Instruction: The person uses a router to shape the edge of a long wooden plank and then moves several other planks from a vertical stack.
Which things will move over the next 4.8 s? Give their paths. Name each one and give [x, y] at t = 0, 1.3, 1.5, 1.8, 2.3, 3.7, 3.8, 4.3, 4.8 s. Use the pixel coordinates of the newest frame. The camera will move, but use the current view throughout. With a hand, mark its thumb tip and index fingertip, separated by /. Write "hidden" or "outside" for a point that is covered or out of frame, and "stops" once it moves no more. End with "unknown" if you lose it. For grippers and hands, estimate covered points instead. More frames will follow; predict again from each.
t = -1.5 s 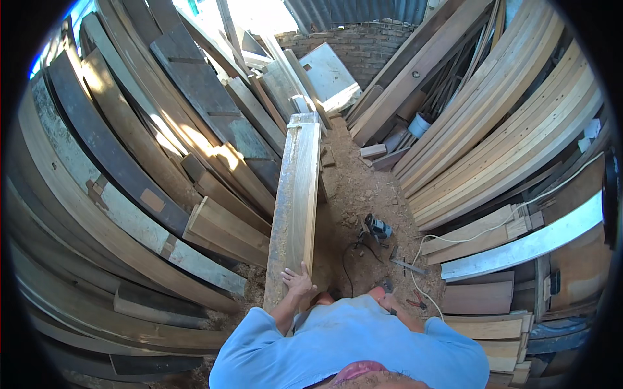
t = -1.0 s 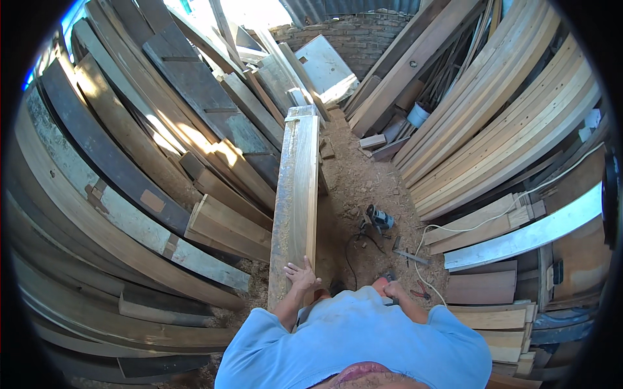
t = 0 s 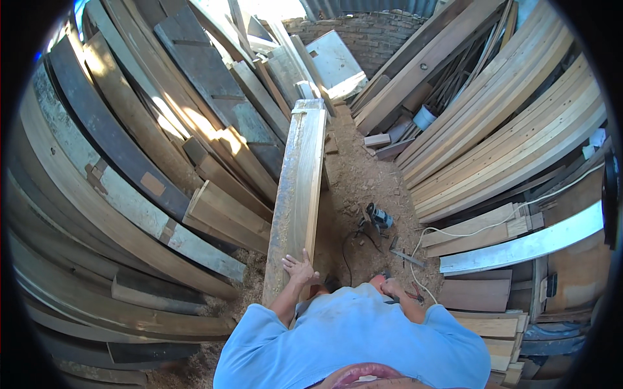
blue-grey electric router: [379, 217] [379, 217] [379, 217] [379, 217] [380, 210] [366, 306] [372, 310] [399, 345] [397, 374]
left hand: [319, 274]/[303, 248] [308, 233]/[296, 203] [306, 238]/[293, 208] [310, 230]/[295, 204] [305, 235]/[295, 206] [373, 305]/[364, 264] [378, 308]/[370, 267] [312, 351]/[293, 341] outside/[280, 380]
right hand: [381, 284]/[383, 287] [387, 246]/[387, 248] [384, 236]/[383, 244] [383, 232]/[379, 233] [385, 221]/[384, 223] [371, 327]/[372, 320] [374, 329]/[376, 323] [397, 350]/[399, 348] [402, 366]/[403, 370]

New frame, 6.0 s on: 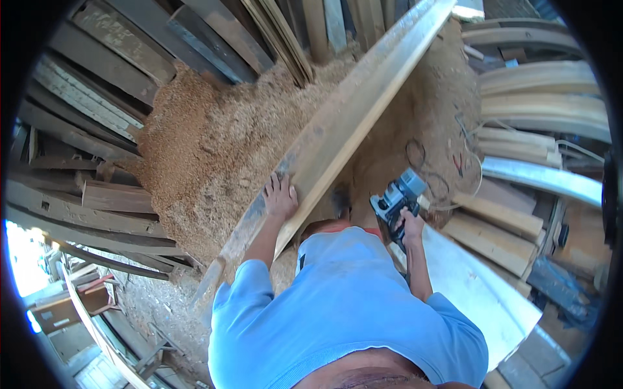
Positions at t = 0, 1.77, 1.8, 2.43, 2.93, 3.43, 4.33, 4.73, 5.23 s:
blue-grey electric router: [400, 197] [306, 246] [305, 245] [299, 237] [295, 231] [299, 233] [304, 229] [312, 216] [317, 210]
left hand: [293, 189]/[284, 175] [277, 210]/[278, 195] [277, 210]/[278, 196] [239, 232]/[241, 210] [335, 303]/[338, 289] [240, 226]/[247, 218] [274, 218]/[276, 205] stops
right hand: [403, 210]/[403, 210] [276, 273]/[284, 268] [275, 272]/[283, 268] [263, 262]/[274, 258] [261, 258]/[269, 260] [264, 260]/[274, 258] [272, 255]/[277, 254] [281, 242]/[288, 241] [285, 235]/[292, 235]

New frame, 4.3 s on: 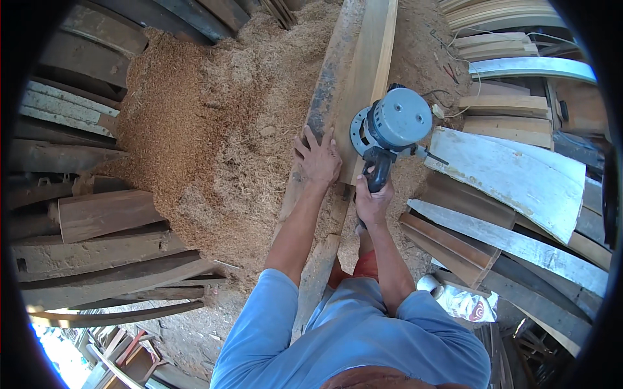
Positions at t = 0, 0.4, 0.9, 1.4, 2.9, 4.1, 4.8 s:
blue-grey electric router: [392, 124] [395, 108] [397, 99] [397, 90] [400, 68] [403, 49] [403, 39]
right hand: [361, 178]/[369, 173] [366, 157]/[374, 152] [368, 146]/[376, 142] [370, 137]/[378, 134] [374, 111]/[380, 106] [380, 86]/[386, 78] [382, 75]/[388, 68]

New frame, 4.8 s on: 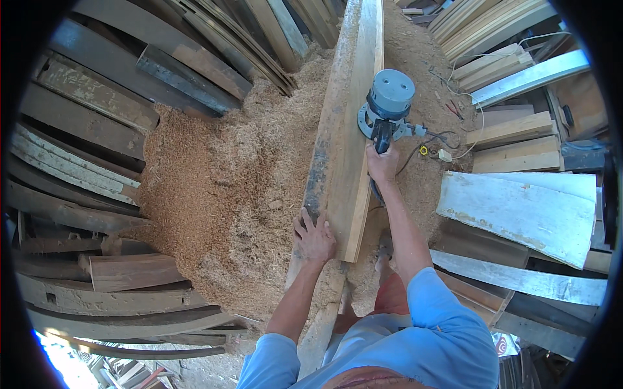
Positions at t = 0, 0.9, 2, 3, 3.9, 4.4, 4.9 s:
blue-grey electric router: [387, 103] [387, 89] [389, 74] [388, 60] [388, 52] [388, 46] [388, 41]
left hand: [327, 225]/[322, 213] [337, 179]/[327, 168] [338, 179]/[328, 172] unknown
right hand: [370, 146]/[376, 137] [372, 131]/[376, 123] [375, 111]/[380, 105] [376, 94]/[380, 91] [378, 82]/[382, 80] [378, 75]/[382, 73] [379, 69]/[382, 68]

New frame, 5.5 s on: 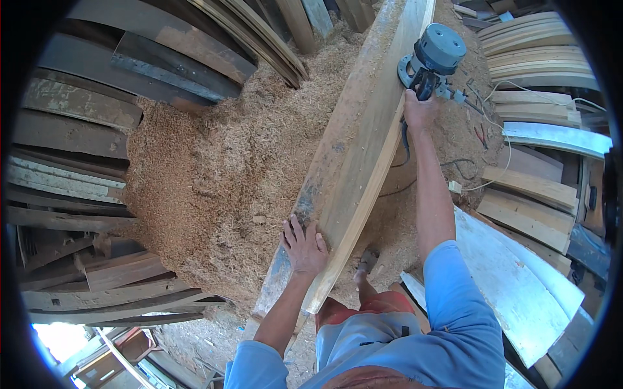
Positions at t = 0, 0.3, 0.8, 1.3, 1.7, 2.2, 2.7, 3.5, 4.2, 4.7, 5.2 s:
blue-grey electric router: [434, 57] [435, 53] [435, 33] [439, 28] [439, 24] [438, 19] [441, 13] [441, 6] [442, 0] stops
right hand: [411, 91]/[417, 89] [413, 85]/[417, 83] [419, 60]/[423, 60] [422, 54]/[426, 54] [423, 51]/[426, 50] [423, 43]/[427, 43] [426, 37]/[429, 37] [427, 27]/[430, 27] [429, 20]/[432, 20] [430, 14]/[432, 15] [432, 14]/[435, 15]

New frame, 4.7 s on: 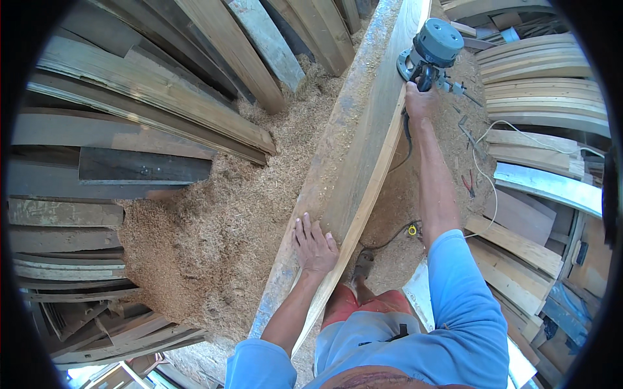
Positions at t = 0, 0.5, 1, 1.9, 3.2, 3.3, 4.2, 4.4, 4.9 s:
blue-grey electric router: [432, 52] [437, 46] [436, 41] [435, 27] [435, 17] [435, 15] [437, 7] stops
left hand: [328, 236]/[314, 221] [331, 239]/[316, 224] [329, 242]/[315, 225] [327, 242]/[313, 228] [378, 110]/[363, 100] [377, 110]/[362, 100] [376, 113]/[361, 102] stops
right hand: [412, 83]/[416, 82] [417, 76]/[421, 76] [417, 71]/[421, 69] [419, 54]/[423, 53] [422, 40]/[426, 40] [422, 40]/[426, 40] [423, 28]/[427, 28] [424, 27]/[427, 27] [425, 22]/[428, 22]

